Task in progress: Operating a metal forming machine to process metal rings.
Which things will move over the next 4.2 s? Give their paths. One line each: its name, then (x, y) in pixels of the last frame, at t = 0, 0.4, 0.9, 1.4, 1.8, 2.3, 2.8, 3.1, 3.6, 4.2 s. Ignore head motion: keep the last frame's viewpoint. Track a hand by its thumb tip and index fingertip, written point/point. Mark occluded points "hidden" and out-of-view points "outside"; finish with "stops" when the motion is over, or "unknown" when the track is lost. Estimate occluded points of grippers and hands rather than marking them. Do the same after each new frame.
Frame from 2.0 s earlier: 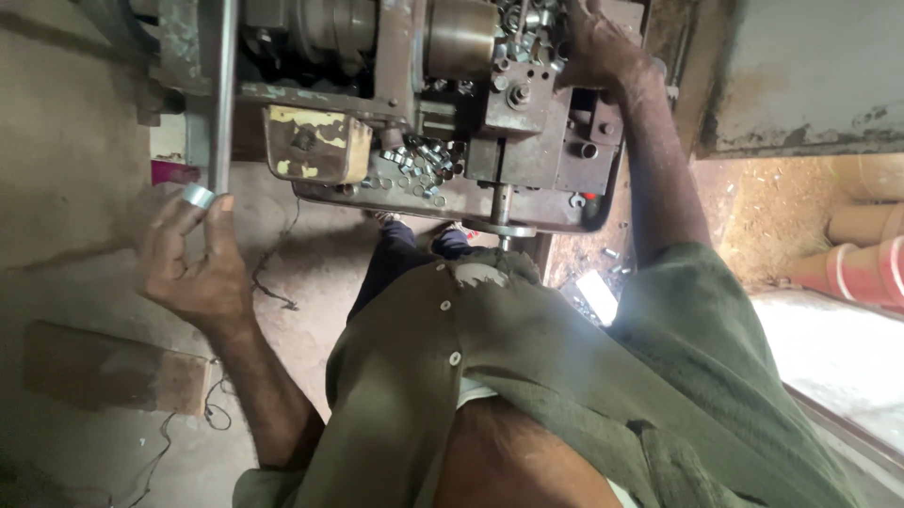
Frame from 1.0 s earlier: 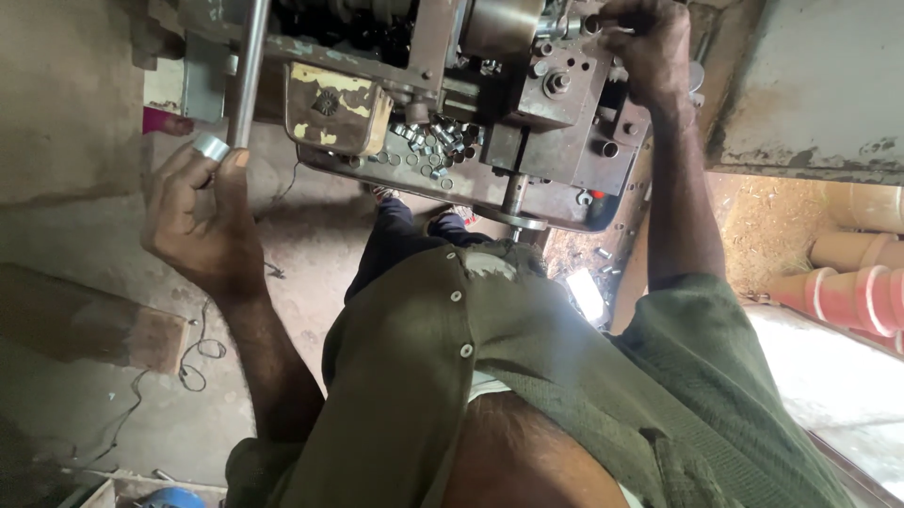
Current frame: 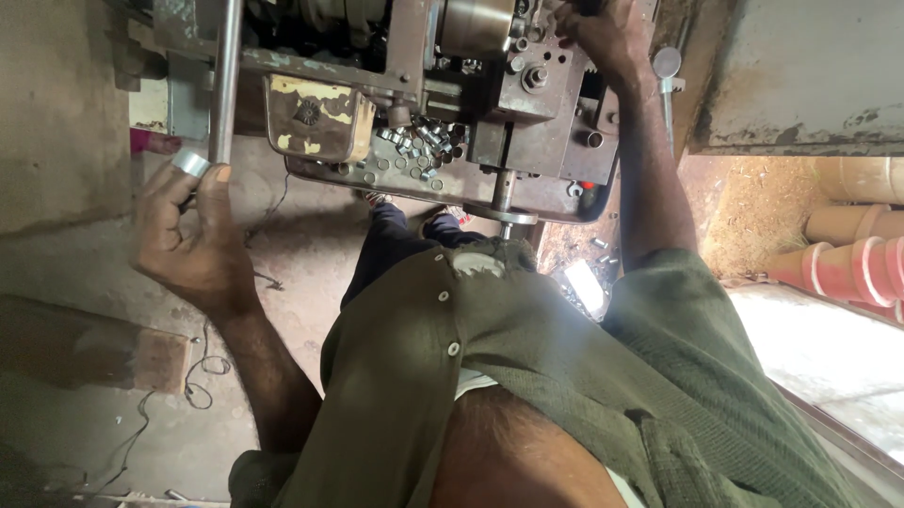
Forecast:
left hand: (218, 172)/(206, 168) (213, 173)/(202, 169) (215, 167)/(198, 168) (206, 168)/(190, 159) (217, 161)/(195, 157) (218, 169)/(194, 162) (210, 170)/(190, 166) (213, 172)/(194, 172) (218, 169)/(203, 171) (215, 181)/(196, 181)
right hand: (561, 17)/(557, 8) (545, 9)/(538, 10) outside outside outside outside (636, 38)/(636, 20) outside outside (591, 53)/(602, 48)

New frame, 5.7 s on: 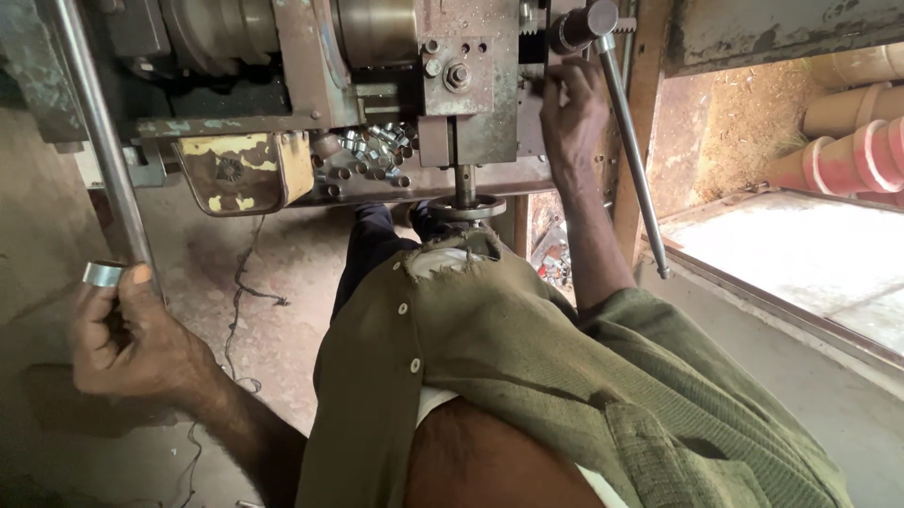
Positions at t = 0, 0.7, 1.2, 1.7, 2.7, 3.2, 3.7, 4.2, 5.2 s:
small shiny metal ring: (102, 274) (101, 279) (100, 280) (101, 284) (65, 309) (53, 322) (82, 319) (40, 322) (215, 272)
left hand: (133, 277)/(120, 281) (136, 285)/(123, 292) (131, 283)/(114, 294) (126, 280)/(116, 290) (90, 307)/(98, 309) (63, 329)/(46, 312) (93, 325)/(79, 317) (61, 326)/(51, 318) (203, 290)/(225, 275)
right hand: (559, 79)/(552, 78) (605, 1)/outside (628, 9)/outside (522, 70)/(529, 46) (379, 180)/(364, 180) (341, 112)/(344, 103) (316, 79)/(315, 74) (317, 86)/(313, 82) (376, 266)/(372, 260)

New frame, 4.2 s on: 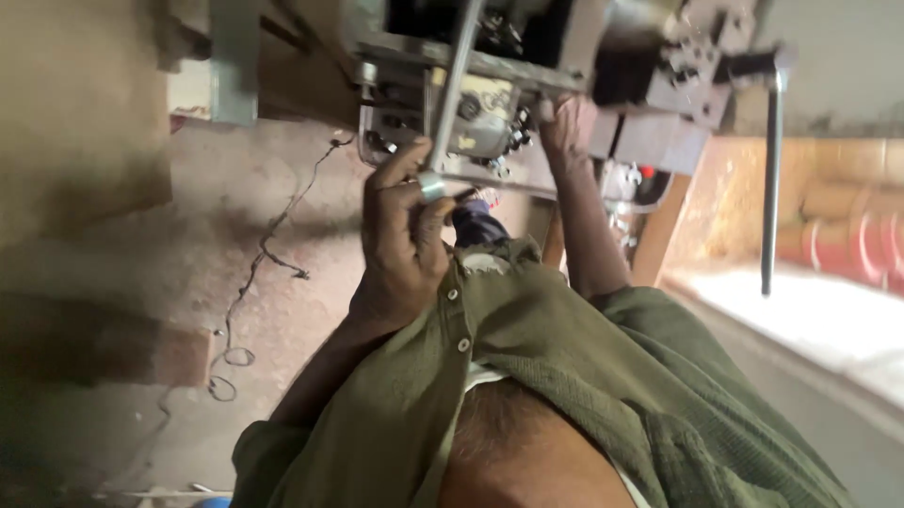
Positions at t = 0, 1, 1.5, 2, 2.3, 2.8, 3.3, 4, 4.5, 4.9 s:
small shiny metal ring: (431, 186) (557, 221) (616, 266) (579, 261) (552, 233) (520, 199) (498, 175) (459, 189) (562, 182) (617, 222)
orange-red plastic handle: (647, 171) (647, 171) (647, 171) (647, 171) (647, 171) hidden hidden (708, 186) (852, 253) outside
thin dark metal tool: hidden (568, 253) (577, 271) (573, 262) hidden hidden hidden hidden hidden hidden
left hand: (449, 200)/(438, 187) (541, 229)/(556, 227) (588, 265)/(610, 276) (564, 259)/(570, 265) (522, 231)/(515, 227) (537, 194)/(524, 201) (504, 184)/(495, 166) (460, 200)/(460, 178) (556, 194)/(560, 165) (611, 232)/(620, 205)
right hand: (546, 99)/(541, 94) (587, 276)/(574, 268) (582, 280)/(574, 268) (607, 273)/(600, 270) (597, 273)/(592, 278) (556, 308)/(551, 300) (628, 232)/(646, 228) (620, 206)/(625, 210) (655, 288)/(659, 276) (680, 287)/(683, 265)

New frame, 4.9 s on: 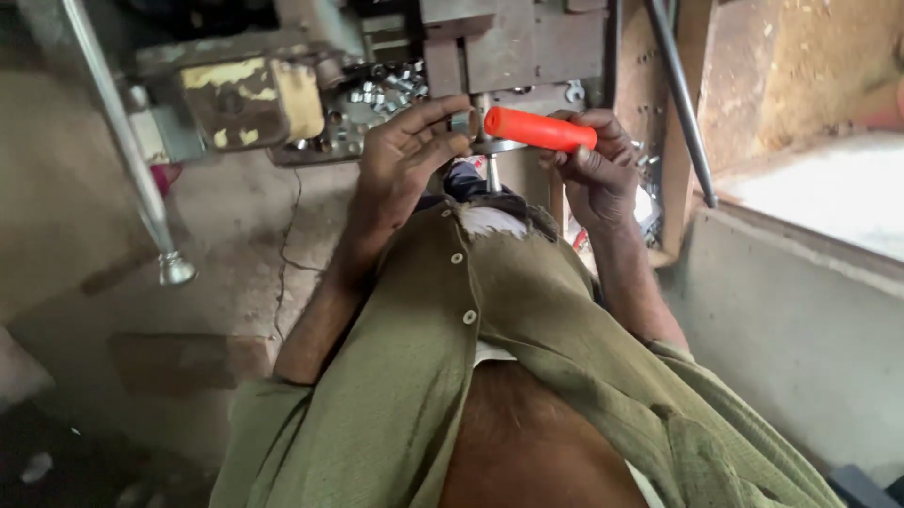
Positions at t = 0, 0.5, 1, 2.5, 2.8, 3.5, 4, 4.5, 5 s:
small shiny metal ring: (463, 124) (431, 146) (434, 168) (417, 166) (401, 150) (410, 159) (419, 154) stops
orange-red plastic handle: (540, 130) (496, 148) (504, 163) (487, 163) (503, 137) (485, 153) stops
left hand: (459, 141)/(461, 102) (424, 161)/(428, 123) (433, 185)/(429, 150) (425, 183)/(416, 156) (413, 163)/(402, 128) (428, 172)/(363, 104) (428, 171)/(419, 135) stops
right hand: (584, 151)/(580, 121) (528, 165)/(539, 134) (541, 174)/(557, 146) (532, 182)/(538, 152) (548, 155)/(559, 127) (521, 166)/(532, 135) (530, 173)/(540, 144) (525, 178)/(534, 150) (526, 175)/(534, 150)

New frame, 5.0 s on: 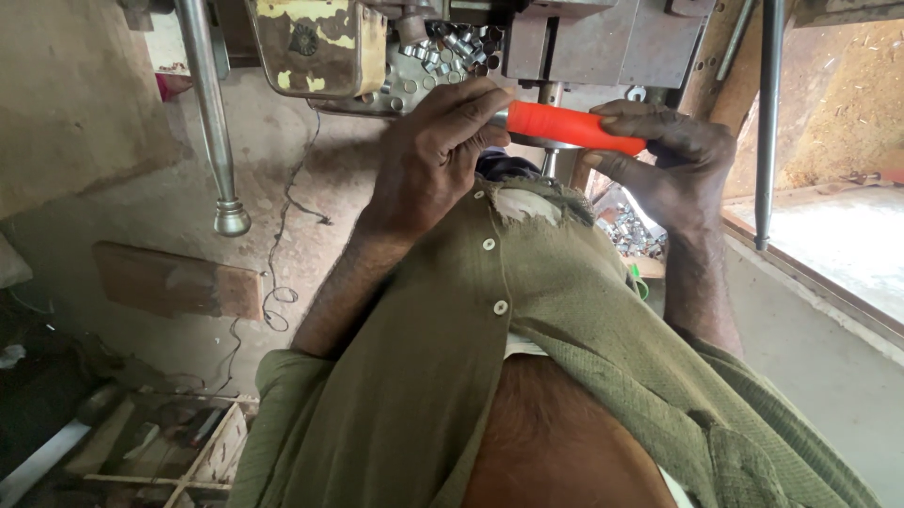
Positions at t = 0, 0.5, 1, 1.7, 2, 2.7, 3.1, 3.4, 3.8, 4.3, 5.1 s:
small shiny metal ring: (500, 116) (512, 129) (504, 130) (499, 135) (501, 122) (511, 148) (512, 155) (508, 151) (448, 131) hidden hidden
orange-red plastic handle: (575, 127) (575, 149) (547, 155) (539, 156) (535, 147) (540, 149) (545, 144) (536, 131) (648, 119) (632, 116) (623, 68)
left hand: (500, 128)/(508, 88) (515, 138)/(519, 100) (490, 131)/(508, 103) (480, 133)/(509, 110) (487, 125)/(506, 96) (512, 162)/(519, 122) (507, 169)/(517, 137) (506, 164)/(514, 135) (453, 140)/(448, 114) (465, 111)/(450, 83) (365, 180)/(347, 162)
right hand: (599, 158)/(616, 132) (567, 165)/(567, 128) (547, 159)/(554, 121) (545, 164)/(547, 121) (536, 161)/(545, 119) (539, 170)/(538, 125) (524, 174)/(531, 138) (521, 166)/(524, 143) (660, 94)/(626, 139) (615, 127)/(615, 120) (606, 175)/(614, 176)

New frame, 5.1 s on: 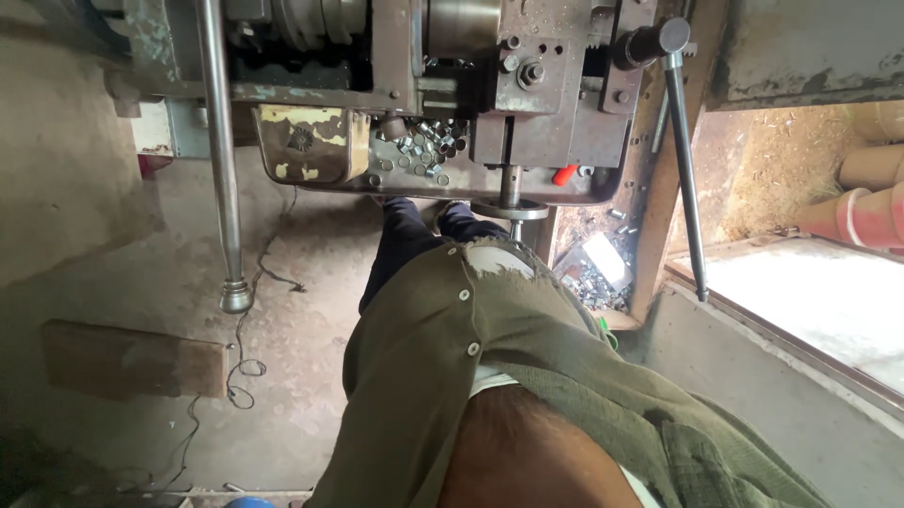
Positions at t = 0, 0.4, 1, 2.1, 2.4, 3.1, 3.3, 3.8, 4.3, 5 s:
long steel lever with knob: (220, 141) (220, 141) (214, 138) (147, 91) (155, 100) (140, 78) (142, 85) (142, 97) stops
metal handwheel: (510, 209) (510, 209) (510, 209) (507, 219) (517, 231) (519, 235) (519, 240) (517, 235) (517, 225) (518, 233)
left hand: (339, 267)/(322, 248) (280, 298)/(254, 275) (239, 250)/(165, 234) (55, 257)/outside (61, 247)/outside (68, 243)/outside (41, 243)/outside outside/(6, 250) (22, 287)/outside (52, 255)/outside
right hand: (560, 253)/(568, 252) (566, 254)/(577, 245) (508, 236)/(513, 220) (516, 243)/(547, 212) (517, 231)/(516, 227) (512, 230)/(504, 238) (512, 259)/(500, 249) (521, 237)/(520, 228) (571, 233)/(541, 232) (584, 233)/(557, 239)

